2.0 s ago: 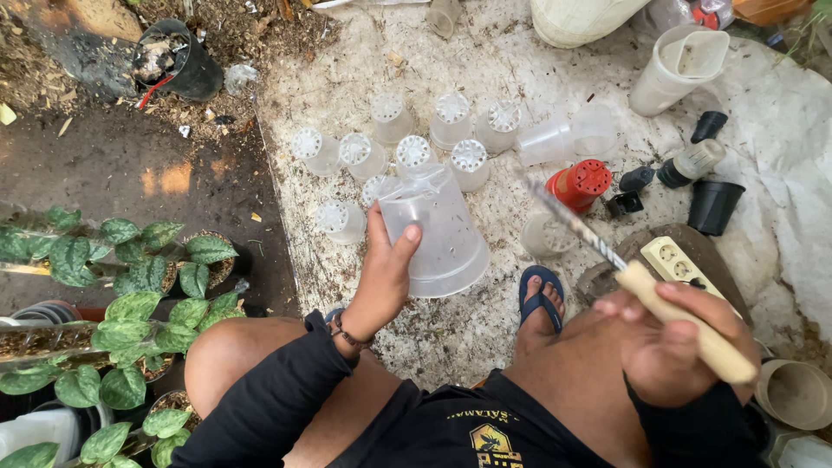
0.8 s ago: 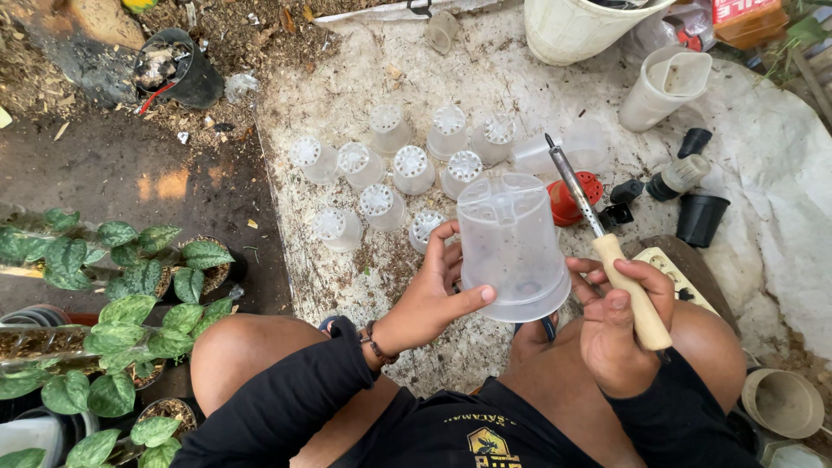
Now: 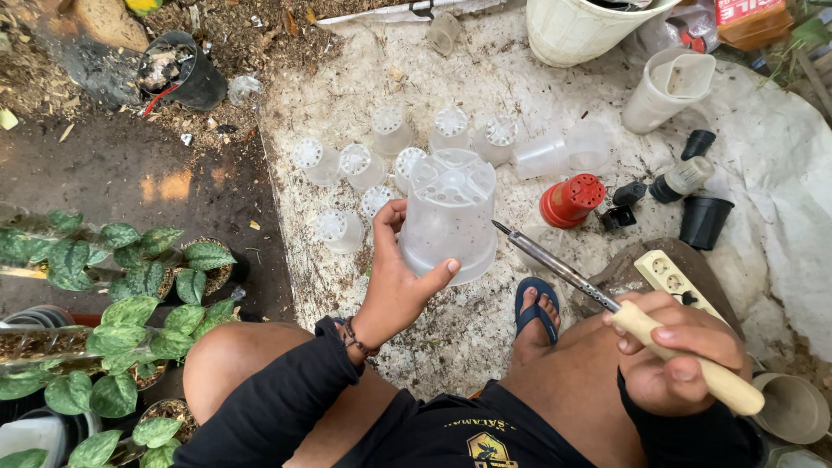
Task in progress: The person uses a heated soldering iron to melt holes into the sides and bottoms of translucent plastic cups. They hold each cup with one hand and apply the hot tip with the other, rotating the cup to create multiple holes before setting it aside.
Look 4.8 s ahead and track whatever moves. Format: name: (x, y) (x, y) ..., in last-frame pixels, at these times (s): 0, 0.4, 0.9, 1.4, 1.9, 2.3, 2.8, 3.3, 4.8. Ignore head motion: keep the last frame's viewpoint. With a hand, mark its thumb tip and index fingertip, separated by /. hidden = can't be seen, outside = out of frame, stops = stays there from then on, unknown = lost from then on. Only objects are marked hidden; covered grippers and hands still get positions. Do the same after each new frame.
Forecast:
soldering iron with wooden handle: (627, 316) (621, 312) (619, 311) (620, 312) (619, 310) (619, 309) (637, 318) (598, 318) (592, 315)
right hand: (690, 365)/(667, 329) (684, 359)/(662, 326) (682, 357)/(659, 324) (685, 356)/(658, 326) (682, 351)/(658, 322) (680, 349)/(656, 320) (711, 362)/(682, 326) (651, 348)/(634, 325) (641, 348)/(626, 324)

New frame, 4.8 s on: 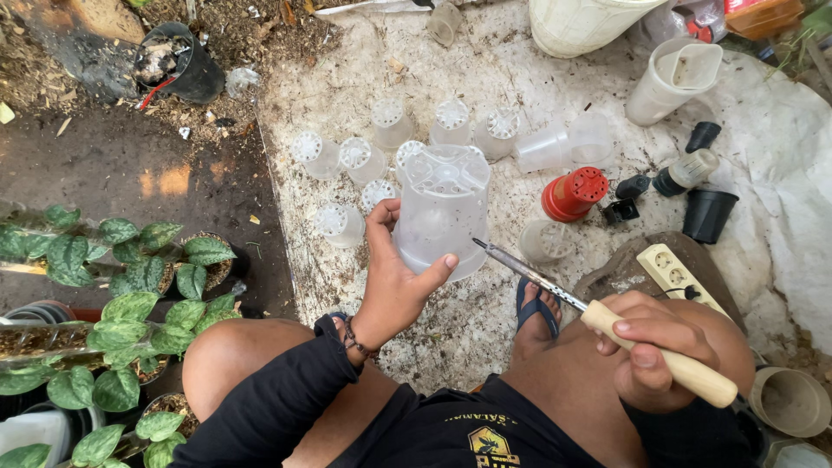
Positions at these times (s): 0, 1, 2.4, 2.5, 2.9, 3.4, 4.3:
translucent plastic cup: (442, 212) (443, 212) (508, 239) (509, 240) (512, 237) (459, 202) (457, 205)
soldering iron with wooden handle: (597, 316) (593, 314) (624, 243) (628, 244) (638, 244) (645, 314) (627, 308)
left hand: (451, 259)/(399, 201) (454, 259)/(398, 201) (498, 279)/(468, 222) (503, 283)/(470, 220) (510, 289)/(466, 219) (480, 257)/(410, 200) (480, 261)/(407, 203)
right hand: (646, 351)/(631, 326) (638, 344)/(627, 322) (637, 300)/(646, 264) (643, 302)/(646, 267) (668, 306)/(662, 269) (717, 375)/(696, 326) (685, 361)/(670, 322)

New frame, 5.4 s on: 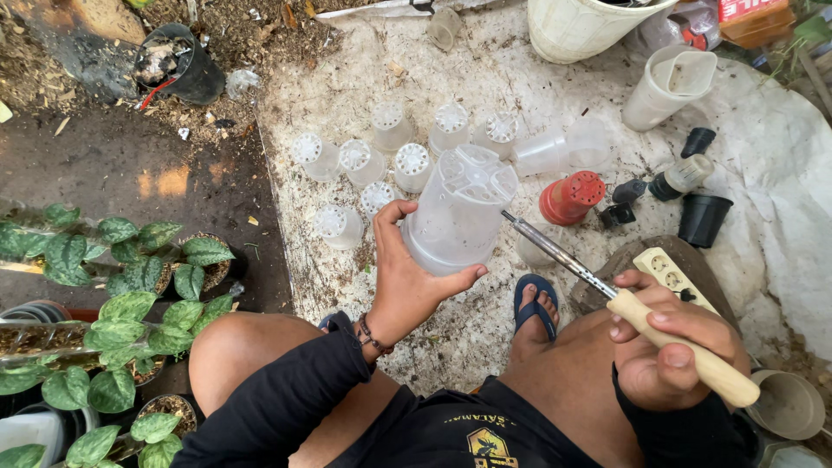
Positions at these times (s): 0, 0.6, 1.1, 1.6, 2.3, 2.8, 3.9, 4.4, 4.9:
soldering iron with wooden handle: (625, 304) (626, 302) (630, 312) (603, 314) (598, 311) (595, 309) (593, 309) (593, 308) (614, 312)
right hand: (683, 352)/(664, 315) (686, 351)/(667, 313) (701, 365)/(678, 320) (658, 352)/(639, 318) (648, 347)/(634, 316) (645, 345)/(630, 313) (642, 344)/(625, 317) (641, 346)/(627, 316) (674, 355)/(651, 314)

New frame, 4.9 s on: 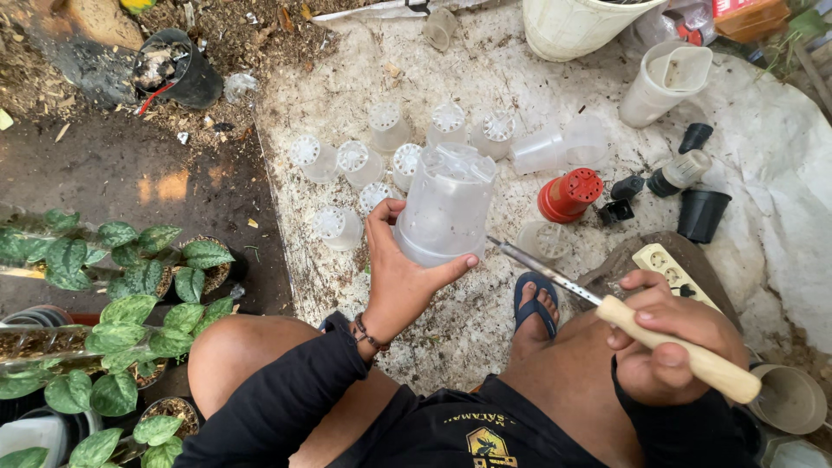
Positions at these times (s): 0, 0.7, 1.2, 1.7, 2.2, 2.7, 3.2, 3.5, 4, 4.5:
translucent plastic cup: (445, 204) (454, 207) (453, 208) (372, 158) (374, 178) (460, 231) (483, 206) stops
soldering iron with wooden handle: (612, 309) (594, 308) (586, 305) (722, 289) (779, 222) outside outside outside outside outside
left hand: (475, 261)/(399, 204) (480, 265)/(405, 207) (479, 266)/(404, 207) (383, 190)/(342, 159) (367, 201)/(368, 195) (459, 250)/(442, 241) (496, 234)/(451, 208) (500, 252)/(457, 237) (548, 255)/(543, 207) (526, 222)/(520, 196)
right hand: (672, 352)/(649, 311) (647, 348)/(631, 313) (640, 350)/(626, 313) (807, 349)/(753, 309) outside/(776, 319) outside outside outside outside outside

